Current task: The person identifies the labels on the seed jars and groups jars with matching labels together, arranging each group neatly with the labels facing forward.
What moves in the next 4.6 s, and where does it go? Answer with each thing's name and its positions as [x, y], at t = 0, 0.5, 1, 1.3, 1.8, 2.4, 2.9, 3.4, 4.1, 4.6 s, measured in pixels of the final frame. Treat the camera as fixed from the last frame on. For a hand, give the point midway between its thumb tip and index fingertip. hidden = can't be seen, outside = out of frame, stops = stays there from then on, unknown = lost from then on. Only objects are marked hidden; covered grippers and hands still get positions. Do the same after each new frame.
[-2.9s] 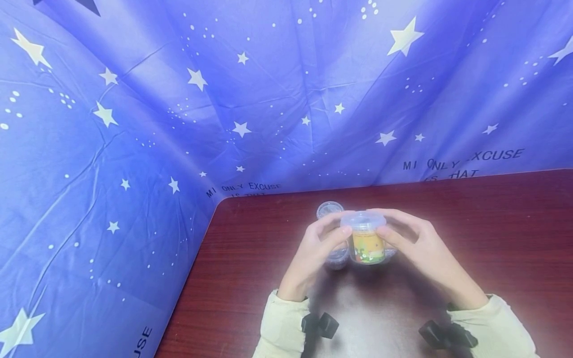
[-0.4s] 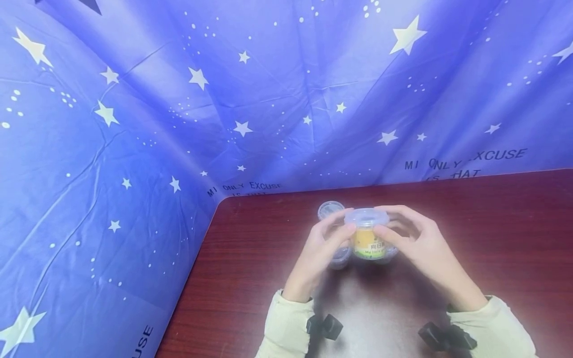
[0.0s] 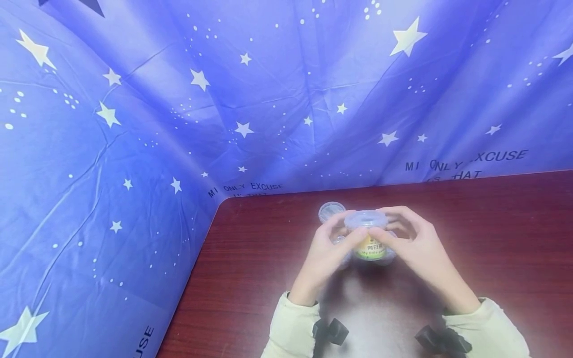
clear lidded seed jar with yellow label: [369, 235] [365, 235] [368, 237] [367, 237] [369, 231] [368, 214] [367, 205] [369, 205] [371, 208] [372, 209]
left hand: [367, 223] [362, 220] [364, 222] [363, 222] [362, 222] [363, 209] [365, 204] [367, 202] [370, 204] [371, 206]
right hand: [380, 221] [381, 220] [381, 220] [380, 220] [383, 218] [382, 207] [381, 201] [381, 200] [383, 204] [385, 207]

